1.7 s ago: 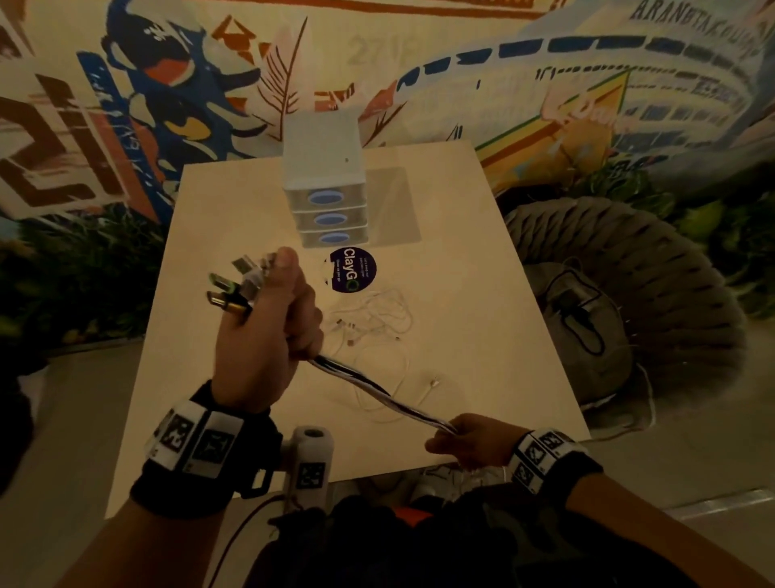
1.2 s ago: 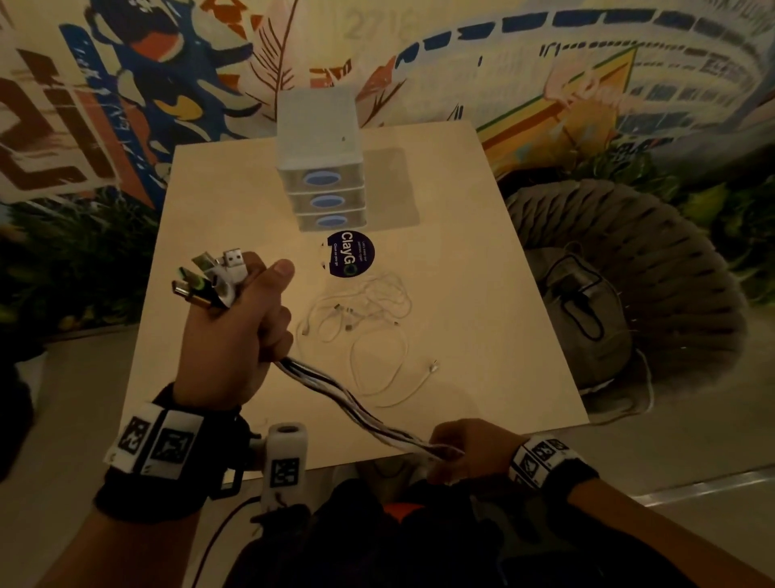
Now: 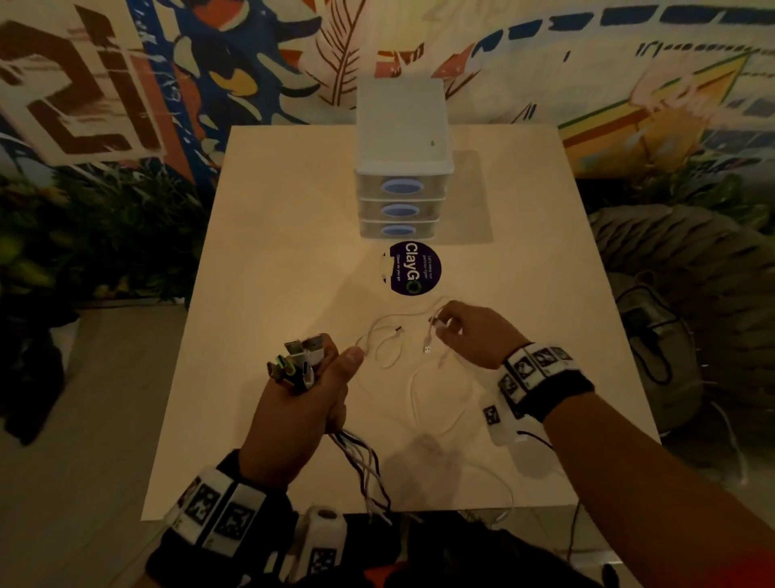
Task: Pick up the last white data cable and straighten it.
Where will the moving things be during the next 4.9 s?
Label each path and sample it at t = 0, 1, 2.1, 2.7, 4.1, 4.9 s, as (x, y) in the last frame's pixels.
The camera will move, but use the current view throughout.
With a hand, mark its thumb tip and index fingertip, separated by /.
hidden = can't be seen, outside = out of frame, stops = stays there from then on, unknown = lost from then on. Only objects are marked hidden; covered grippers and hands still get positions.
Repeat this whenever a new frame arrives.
bundle of black and white cables: (329, 427) (377, 427) (389, 414) (410, 426) (428, 436) (444, 461)
white data cable: (436, 315) (488, 334) (463, 330) (472, 335) (473, 383) (568, 348)
left hand: (354, 357)/(319, 383) (408, 360)/(370, 387) (406, 333)/(397, 363) (435, 344)/(439, 383) (452, 349)/(460, 358) (464, 359)/(486, 364)
right hand: (438, 325)/(441, 323) (511, 350)/(522, 352) (470, 336)/(464, 328) (489, 340)/(481, 339) (497, 381)/(477, 389) (557, 301)/(527, 290)

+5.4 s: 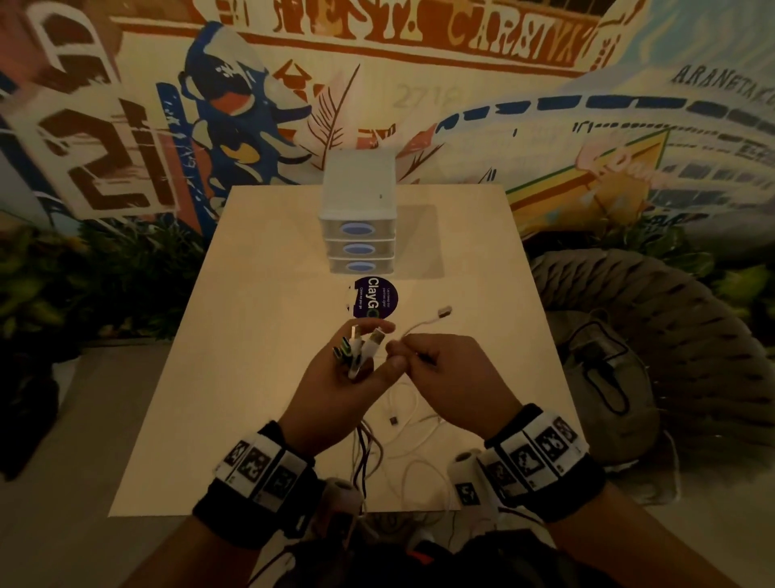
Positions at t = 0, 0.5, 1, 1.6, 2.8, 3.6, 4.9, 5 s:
bundle of black and white cables: (360, 418) (324, 391) (325, 383) (377, 428) (344, 407) (352, 425) (359, 402) (361, 399)
white data cable: (404, 335) (378, 361) (415, 391) (410, 429) hidden hidden hidden hidden
left hand: (397, 357)/(391, 329) (316, 297)/(317, 327) (307, 291)/(313, 338) (403, 371)/(382, 396) (330, 314)/(306, 361) (354, 339)/(314, 361) (359, 315)/(378, 338) (352, 310)/(370, 314)
right hand: (396, 346)/(396, 368) (419, 386)/(426, 418) (495, 424)/(495, 455) (407, 452)/(398, 370) (408, 499)/(433, 515) (437, 554)/(435, 546) (335, 433)/(345, 453) (341, 412)/(356, 441)

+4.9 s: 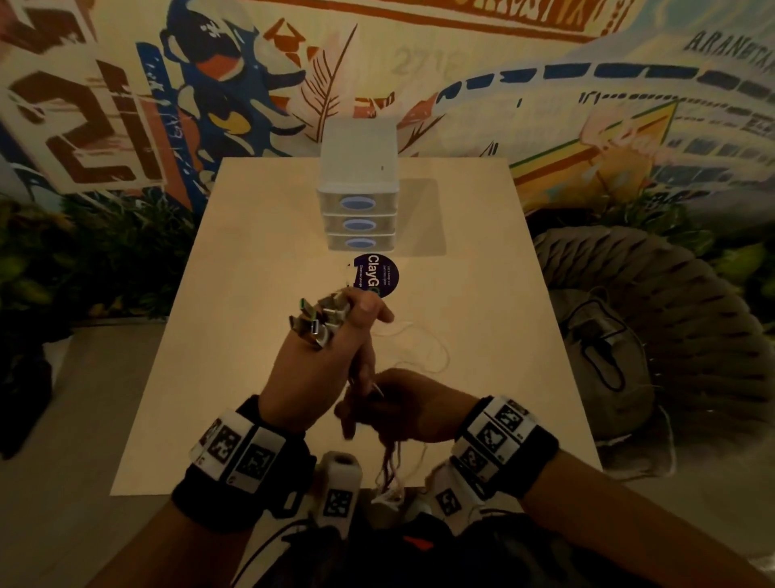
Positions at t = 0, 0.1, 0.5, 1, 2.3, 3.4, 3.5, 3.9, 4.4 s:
bundle of black and white cables: (367, 382) (369, 379) (352, 360) (336, 387) (258, 388) (301, 384) (290, 375) (273, 365) (329, 383)
white data cable: hidden hidden hidden hidden (350, 316) (345, 331) (337, 321) (338, 309) (366, 284)
left hand: (368, 291)/(387, 316) (359, 286)/(378, 291) (361, 312)/(379, 323) (356, 337)/(305, 345) (275, 319)/(244, 347) (314, 312)/(321, 329) (295, 299)/(301, 320) (246, 288)/(265, 303) (351, 314)/(355, 301)
right hand: (342, 413)/(352, 433) (347, 393)/(363, 422) (365, 367)/(375, 397) (354, 395)/(357, 426) (351, 306)/(356, 303) (358, 331)/(357, 327) (367, 324)/(368, 327) (414, 319)/(416, 335) (374, 273)/(370, 281)

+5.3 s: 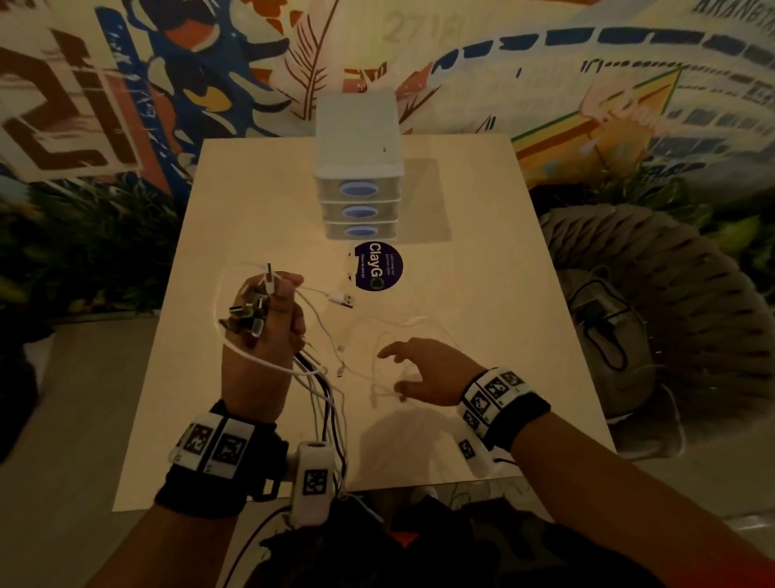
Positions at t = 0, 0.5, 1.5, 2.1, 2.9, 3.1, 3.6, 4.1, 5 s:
bundle of black and white cables: (302, 361) (298, 369) (286, 360) (299, 361) (302, 368) (325, 375) (338, 375) (311, 370) (343, 385)
white data cable: (248, 352) (210, 378) (211, 384) (212, 396) (307, 363) (368, 358) (347, 344) (320, 367) (337, 398)
thin white data cable: (400, 337) (400, 337) (420, 342) (397, 337) hidden hidden hidden (397, 312) (409, 329)
left hand: (285, 274)/(299, 279) (278, 288)/(297, 295) (250, 279)/(272, 282) (273, 279)/(290, 288) (301, 285)/(312, 289) (336, 298)/(340, 310) (353, 295)/(355, 335) (307, 300)/(312, 320) (339, 302)/(337, 315)
right hand: (391, 387)/(381, 360) (347, 368)/(325, 340) (486, 337)/(482, 335) (399, 372)/(389, 328) (372, 316)/(374, 319) (365, 296)/(367, 302) (361, 310)/(369, 318) (407, 289)/(418, 304) (491, 503)/(476, 496)

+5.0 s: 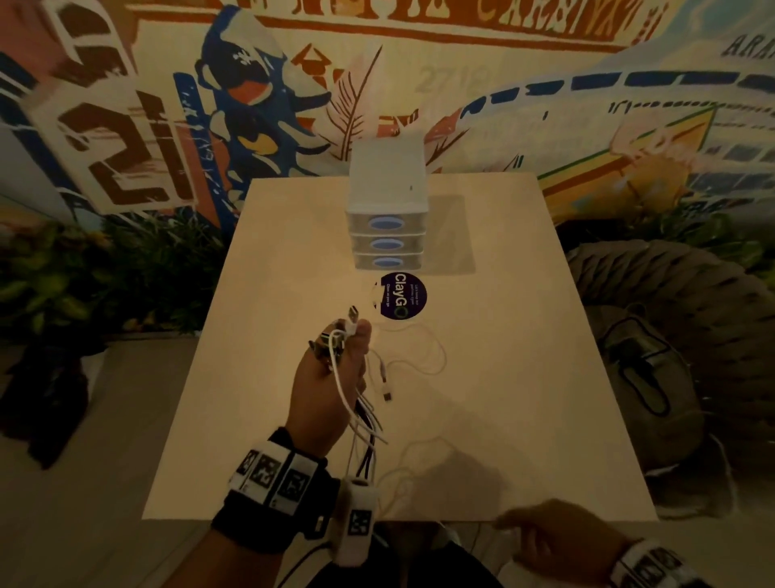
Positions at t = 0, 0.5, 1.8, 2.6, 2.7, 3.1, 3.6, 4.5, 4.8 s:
bundle of black and white cables: (360, 406) (381, 425) (372, 405) (369, 412) (381, 417) (384, 419) (386, 410) (386, 399) (395, 408)
white data cable: (354, 418) (409, 412) (417, 428) (432, 468) (423, 460) (406, 350) (399, 361) hidden hidden
left hand: (360, 326)/(358, 339) (409, 358)/(404, 369) (368, 324)/(386, 323) (369, 344)/(370, 356) (386, 353)/(387, 363) (404, 361)/(414, 373) (389, 332)/(418, 329) (378, 312)/(377, 344) (413, 332)/(395, 350)
right hand: (509, 546)/(494, 536) (408, 387)/(401, 402) (425, 447)/(456, 483) (488, 462)/(477, 453) (472, 400)/(448, 408) (417, 325)/(411, 344) (397, 369)/(396, 375) (387, 424)/(408, 453) (422, 493)/(437, 493)

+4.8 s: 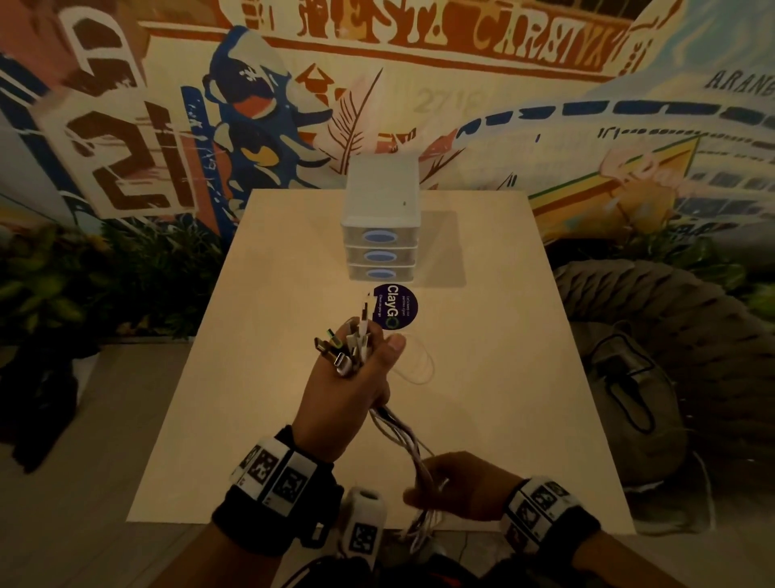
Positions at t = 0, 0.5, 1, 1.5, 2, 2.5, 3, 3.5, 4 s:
bundle of black and white cables: (379, 413) (384, 423) (390, 436) (395, 394) (389, 387) (351, 406) (382, 428) (383, 432) (367, 457)
right hand: (404, 498)/(419, 499) (341, 355)/(321, 322) (363, 369)/(353, 294) (379, 388)/(358, 375) (383, 401)/(403, 421) (438, 505)/(470, 521) (405, 310)/(376, 287) (338, 369)/(312, 322) (341, 353)/(315, 354)

